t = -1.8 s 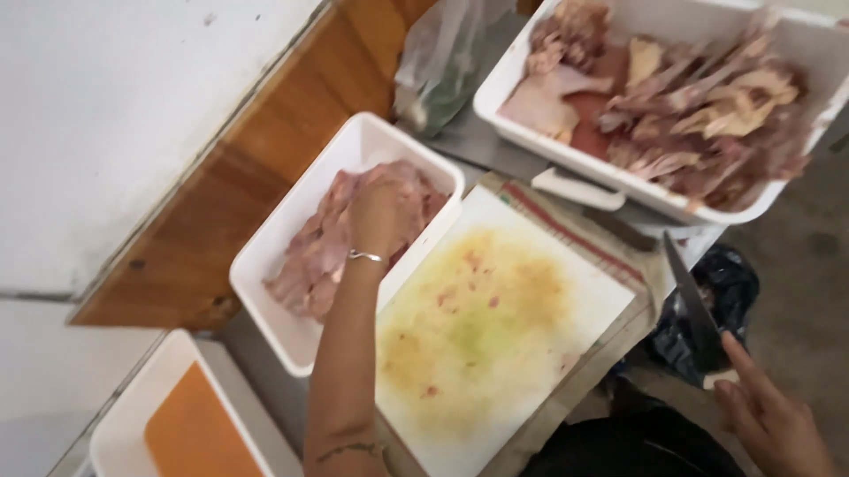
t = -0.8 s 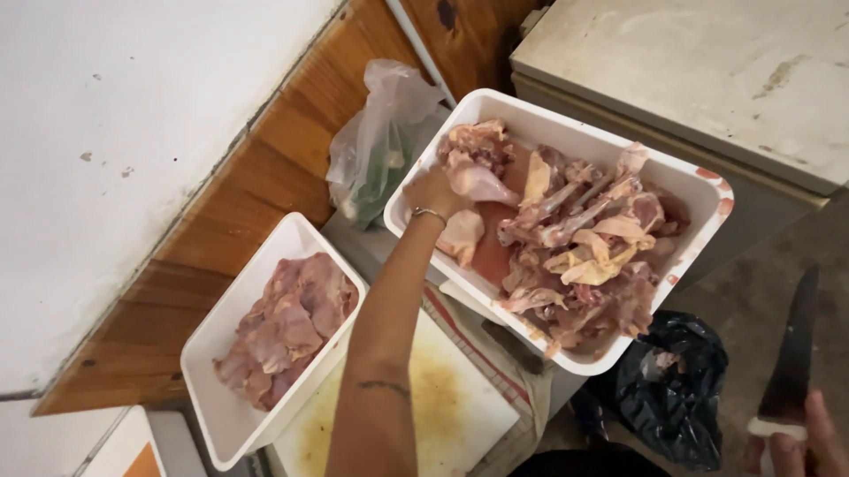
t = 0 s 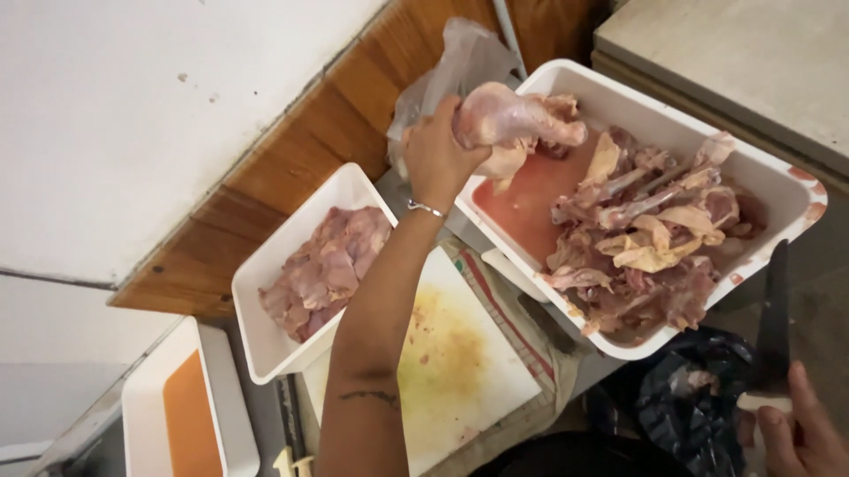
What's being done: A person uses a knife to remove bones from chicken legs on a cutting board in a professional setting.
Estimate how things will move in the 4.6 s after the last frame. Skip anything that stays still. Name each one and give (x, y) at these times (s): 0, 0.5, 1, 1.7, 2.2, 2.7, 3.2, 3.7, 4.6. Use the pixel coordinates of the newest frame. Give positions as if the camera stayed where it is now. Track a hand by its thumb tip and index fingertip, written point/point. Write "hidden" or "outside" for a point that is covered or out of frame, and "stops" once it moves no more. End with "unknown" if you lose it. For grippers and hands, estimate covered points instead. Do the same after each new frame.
white-handled knife: (771, 364) (755, 367) (730, 362) (568, 347) (464, 402) (415, 406) (434, 394) (416, 394) (433, 405)
raw chicken leg: (501, 125) (509, 188) (472, 219) (400, 347) (407, 362) (383, 371) (387, 372) (393, 369) (394, 368)
left hand: (487, 152)/(461, 104) (487, 206)/(482, 173) (460, 229)/(454, 203) (422, 370)/(426, 376) (415, 421)/(406, 400) (411, 426)/(392, 413) (411, 433)/(392, 419) (411, 435)/(401, 417) (414, 434)/(396, 412)
right hand: (768, 413)/(797, 361) (758, 409)/(780, 369) (736, 403)/(755, 362) (599, 382)/(594, 335) (504, 431)/(485, 386) (467, 433)/(439, 395) (493, 419)/(458, 382) (470, 415)/(441, 381) (481, 420)/(457, 384)

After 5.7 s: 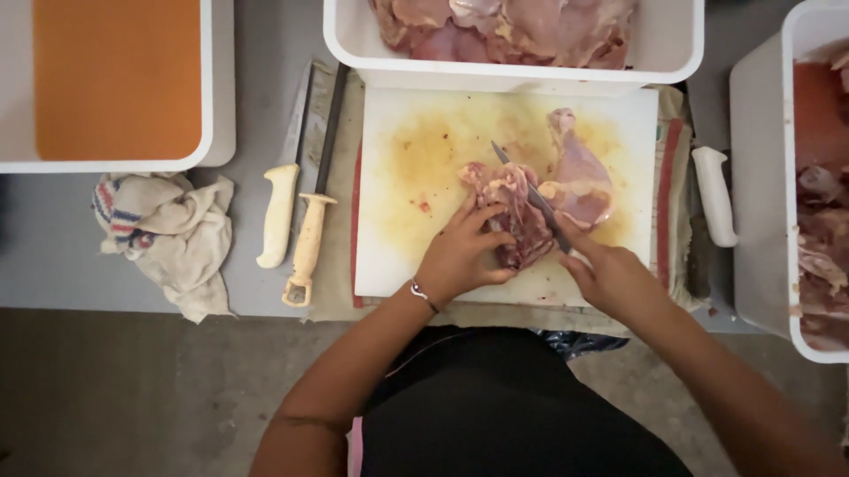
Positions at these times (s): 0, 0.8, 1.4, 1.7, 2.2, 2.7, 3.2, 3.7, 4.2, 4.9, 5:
white-handled knife: (557, 232) (555, 243) (687, 257) (664, 223) (664, 237) (664, 237) (643, 216) (618, 284) (592, 283) (564, 259) (555, 246)
raw chicken leg: (560, 196) (556, 195) (548, 168) (539, 194) (519, 217) (524, 211) (545, 190) (541, 197) (543, 207) (506, 216) (496, 216)
left hand: (510, 273)/(512, 240) (513, 270)/(510, 245) (591, 255)/(574, 227) (530, 180)/(527, 162) (536, 211)/(535, 176) (488, 201)/(511, 165) (546, 217)/(530, 184) (552, 230)/(534, 201) (560, 233)/(534, 191) (497, 229)/(499, 187) (482, 229)/(490, 188)
right hand: (567, 265)/(555, 219) (550, 264)/(549, 229) (674, 290)/(699, 246) (625, 268)/(660, 232) (574, 258)/(570, 252) (573, 226)/(571, 197) (658, 264)/(658, 215) (613, 304)/(605, 288) (584, 290)/(591, 246) (556, 272)/(560, 223) (546, 259)/(548, 210)

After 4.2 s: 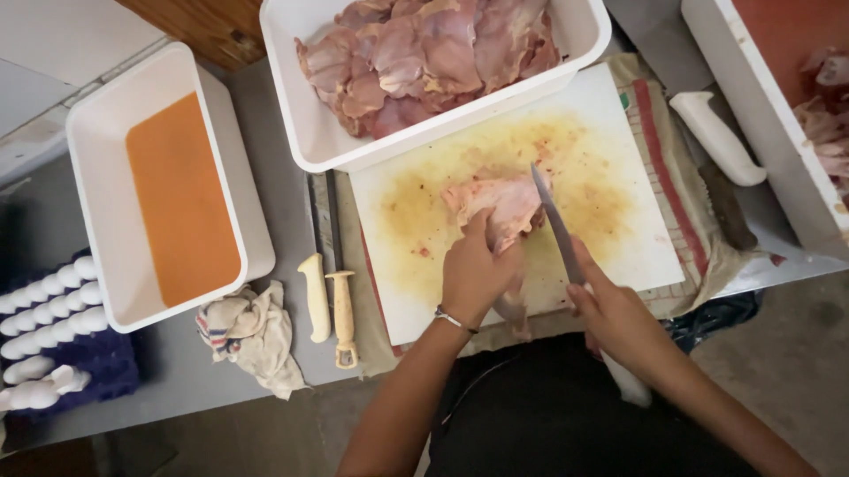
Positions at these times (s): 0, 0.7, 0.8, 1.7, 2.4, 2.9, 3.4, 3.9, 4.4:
white-handled knife: (578, 278) (546, 263) (532, 254) (557, 256) (524, 260) (498, 233) (472, 215) (527, 240) (487, 219)
raw chicken leg: (501, 225) (488, 240) (485, 241) (472, 239) (457, 244) (461, 248) (460, 249) (452, 245) (446, 249)
left hand: (517, 245)/(494, 212) (480, 255)/(472, 216) (472, 257)/(470, 218) (450, 250)/(451, 198) (461, 249)/(440, 223) (460, 249)/(441, 234) (452, 255)/(432, 213) (442, 248)/(428, 229) (434, 254)/(415, 236)
right hand: (569, 288)/(573, 241) (541, 278)/(536, 230) (527, 269)/(520, 221) (559, 272)/(548, 222) (523, 276)/(501, 233) (513, 259)/(481, 220) (494, 243)/(458, 209) (549, 276)/(517, 233) (500, 243)/(469, 209)

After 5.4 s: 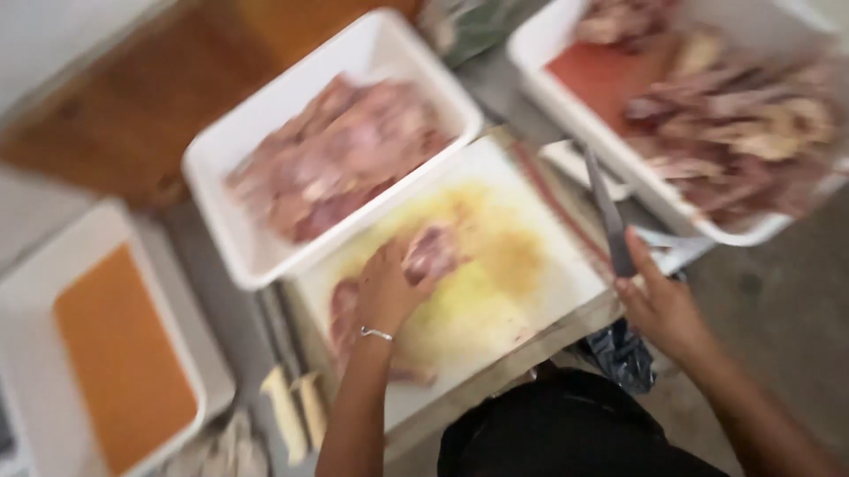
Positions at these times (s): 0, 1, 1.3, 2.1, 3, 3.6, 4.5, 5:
white-handled knife: (621, 254) outside outside (837, 228) (719, 219) (560, 265) (555, 326) (476, 284)
raw chicken leg: (353, 322) (353, 322) (353, 322) (353, 322) (353, 322) (395, 291) (453, 254) (457, 248)
bony chicken back piece: (428, 252) outside hidden hidden hidden hidden hidden hidden
pile of chicken bones and skin: (730, 133) (732, 142) (703, 137) (654, 112) stops
left hand: (435, 271)/(407, 241) (807, 158)/outside (711, 122)/(764, 64) (699, 245)/(732, 215) (502, 215)/(496, 203) (398, 301)/(370, 286) (436, 277)/(433, 283) (460, 278)/(461, 268)
right hand: (624, 285)/(633, 235) outside outside (823, 260)/outside (717, 255)/(734, 197) (570, 295)/(566, 238) (562, 355)/(540, 300) (473, 288)/(446, 269)

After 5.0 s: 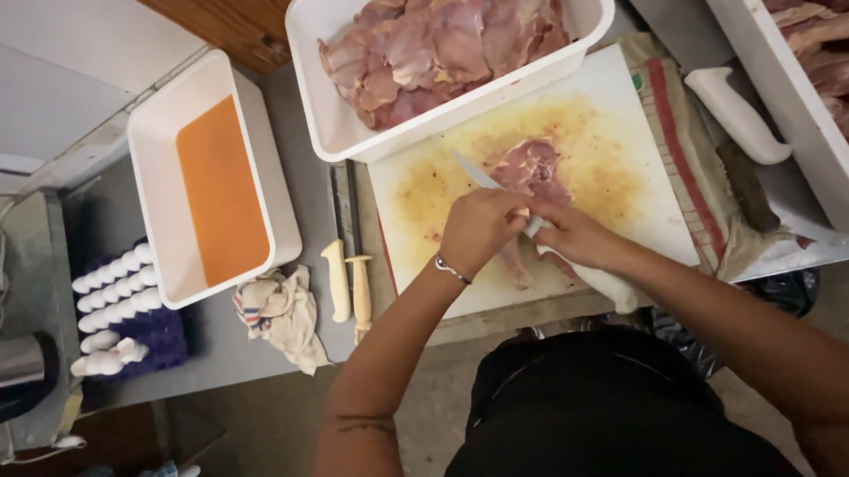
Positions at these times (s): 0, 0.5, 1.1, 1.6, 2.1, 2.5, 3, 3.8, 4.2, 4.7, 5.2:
white-handled knife: (537, 228) (630, 287) (620, 278) (597, 304) (583, 301) (619, 304) (622, 290) (640, 293) (615, 283) (633, 284) (701, 274)
raw chicken leg: (528, 186) (512, 208) (505, 212) (508, 216) (500, 220) (494, 222) (498, 213) (496, 202) (483, 203) (497, 200) (491, 193)
left hand: (523, 217)/(526, 207) (446, 247)/(455, 243) (476, 258)/(470, 262) (470, 251)/(472, 250) (456, 254)/(444, 259) (396, 248)/(406, 231) (446, 222)/(440, 243) (496, 238)/(473, 251) (474, 250)/(483, 266) (471, 271)/(478, 279) (508, 241)/(516, 215)
right hand: (533, 231)/(509, 204) (645, 303)/(600, 257) (639, 294)/(592, 247) (618, 308)/(575, 291) (591, 302)/(556, 281) (636, 322)/(607, 278) (615, 295)/(606, 272) (667, 332)/(642, 287) (635, 317)/(614, 280) (653, 316)/(638, 276) (719, 320)/(718, 277)

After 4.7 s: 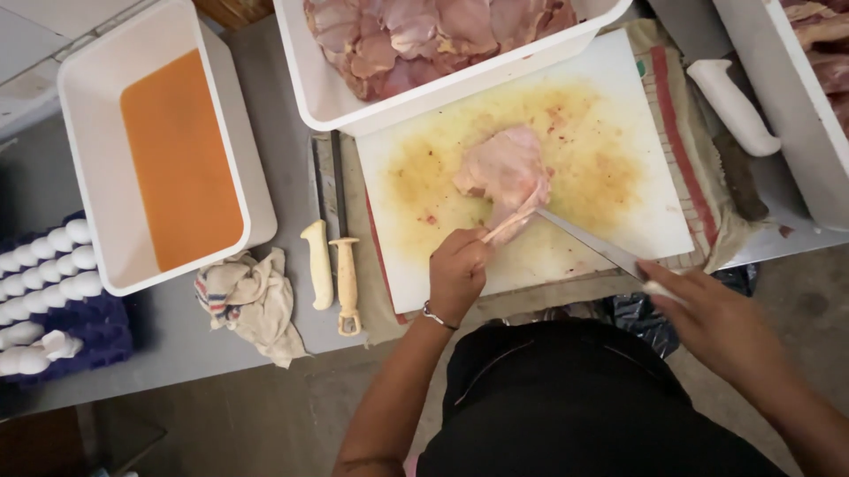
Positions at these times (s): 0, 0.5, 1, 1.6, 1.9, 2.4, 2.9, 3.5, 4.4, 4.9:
white-handled knife: (637, 269) (699, 259) (680, 263) (673, 260) (670, 257) (634, 247) (651, 228) (644, 257) (677, 248) (631, 228)
raw chicken leg: (505, 179) (495, 172) (500, 171) (502, 173) (498, 171) (510, 188) (519, 201) (513, 202) (523, 208) (533, 199)
left hand: (472, 254)/(480, 263) (509, 224)/(519, 197) (496, 197)/(506, 198) (506, 202)/(517, 198) (514, 194)/(510, 187) (522, 206)/(519, 219) (550, 219)/(519, 230) (534, 234)/(518, 236) (503, 197)/(513, 190) (564, 210)/(542, 197)
right hand: (657, 300)/(641, 261) (716, 304)/(714, 263) (700, 303)/(697, 261) (698, 297)/(686, 256) (696, 294)/(678, 253) (652, 282)/(637, 243) (657, 263)/(649, 224) (660, 291)/(644, 256) (700, 279)/(689, 245) (642, 261)/(631, 225)

